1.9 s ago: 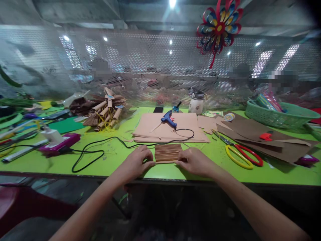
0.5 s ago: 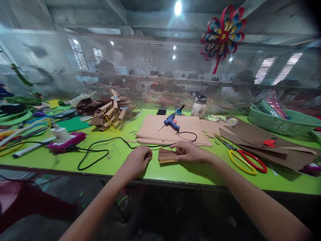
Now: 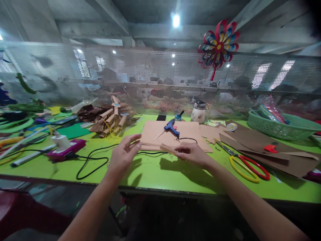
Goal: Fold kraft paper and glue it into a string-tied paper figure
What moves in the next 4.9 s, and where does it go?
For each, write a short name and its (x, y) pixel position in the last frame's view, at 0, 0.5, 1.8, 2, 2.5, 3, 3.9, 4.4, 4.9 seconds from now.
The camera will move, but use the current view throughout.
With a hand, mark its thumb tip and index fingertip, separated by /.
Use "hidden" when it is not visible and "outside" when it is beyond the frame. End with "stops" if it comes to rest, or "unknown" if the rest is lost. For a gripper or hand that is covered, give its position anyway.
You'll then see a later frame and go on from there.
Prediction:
pleated kraft paper piece: (171, 150) (170, 125) (169, 131) (167, 134) (167, 136) (166, 134) (156, 126) (162, 129) (165, 131)
blue hot glue gun: (172, 128) (172, 128) (172, 128) (172, 128) (172, 128) (172, 128) (170, 124) (193, 121) (187, 127)
left hand: (143, 144)/(143, 136) (169, 124)/(174, 121) (172, 132)/(179, 131) (170, 132)/(176, 133) (171, 136)/(175, 136) (168, 135)/(170, 137) (158, 127)/(160, 126) (163, 131)/(166, 131) (167, 134)/(170, 135)
right hand: (176, 154)/(172, 151) (173, 128)/(171, 129) (169, 134)/(169, 136) (167, 137)/(167, 137) (167, 139)/(167, 141) (173, 134)/(173, 140) (172, 129)/(173, 125) (195, 120)/(188, 122) (189, 125)/(181, 130)

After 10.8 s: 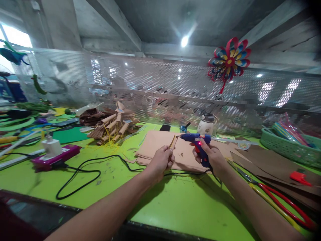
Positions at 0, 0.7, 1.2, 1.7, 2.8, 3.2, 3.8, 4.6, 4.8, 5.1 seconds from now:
right hand: (201, 141)/(193, 147) (201, 141)/(192, 148) (200, 142)/(191, 149) (198, 143)/(190, 150) (198, 143)/(192, 151) (197, 144)/(191, 152) (197, 145)/(189, 151) (201, 141)/(192, 145) stops

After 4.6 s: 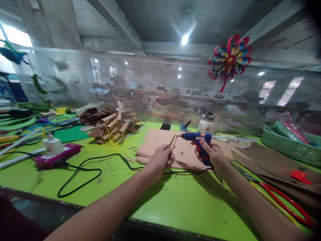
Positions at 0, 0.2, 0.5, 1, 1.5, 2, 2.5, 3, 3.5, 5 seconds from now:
pleated kraft paper piece: (172, 143) (172, 144) (172, 144) (170, 143) (170, 142) (170, 142) (171, 143) (170, 143) (171, 143) (166, 142)
left hand: (174, 150)/(173, 150) (174, 150)/(173, 151) (174, 149)/(173, 151) (173, 149)/(172, 150) (172, 148)/(171, 149) (172, 150)/(169, 152) (172, 150)/(170, 152) (171, 150)/(169, 152) (172, 150)/(170, 153) (167, 146)/(169, 142)
right hand: (201, 140)/(192, 144) (201, 140)/(193, 144) (201, 141)/(192, 146) (199, 142)/(191, 151) (197, 144)/(189, 151) (198, 144)/(190, 151) (198, 143)/(190, 149) (197, 145)/(190, 153) (197, 145)/(189, 151) (193, 145)/(196, 147)

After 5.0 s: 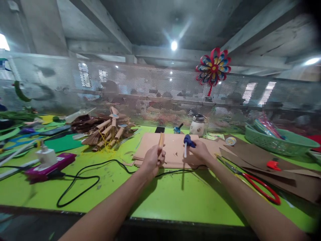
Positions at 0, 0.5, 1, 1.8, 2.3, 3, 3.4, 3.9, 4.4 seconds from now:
pleated kraft paper piece: (161, 145) (165, 143) (170, 147) (172, 152) (173, 152) (179, 151) (180, 152) (182, 154) (177, 154)
blue hot glue gun: (189, 142) (174, 136) (175, 139) stops
left hand: (163, 149)/(164, 144) (166, 150)/(168, 150) (171, 154)/(173, 154) (172, 149)/(177, 154) (174, 149)/(176, 155) (181, 153)/(180, 158) (182, 154)/(181, 161) (183, 156)/(181, 163) (179, 155)/(180, 159)
right hand: (186, 146)/(189, 147) (176, 141)/(176, 138) (177, 145)/(173, 148) (174, 153)/(171, 151) (176, 154)/(172, 151) (178, 145)/(180, 151) (183, 143)/(184, 151) (185, 143)/(186, 151) (179, 151)/(177, 153)

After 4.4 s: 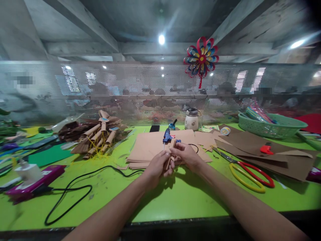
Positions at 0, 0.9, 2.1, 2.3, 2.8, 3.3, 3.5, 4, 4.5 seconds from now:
pleated kraft paper piece: (171, 152) (172, 159) (166, 153) (161, 150) (163, 154) (162, 153) (156, 147) stops
blue hot glue gun: (169, 137) (169, 137) (169, 137) (169, 137) (169, 137) (169, 137) (169, 137) (166, 137) (179, 126)
left hand: (172, 153)/(173, 157) (167, 151)/(169, 147) (164, 147)/(163, 147) (158, 143)/(159, 142) (160, 143)/(162, 145) (159, 143)/(161, 145) (153, 139)/(155, 140) (148, 138)/(151, 138) (151, 139)/(154, 138)
right hand: (171, 149)/(171, 151) (169, 153)/(171, 158) (171, 147)/(166, 156) (171, 148)/(164, 150) (165, 160)/(163, 147) (163, 165)/(161, 147) (167, 160)/(164, 142) (170, 143)/(169, 139) (177, 131)/(175, 131)

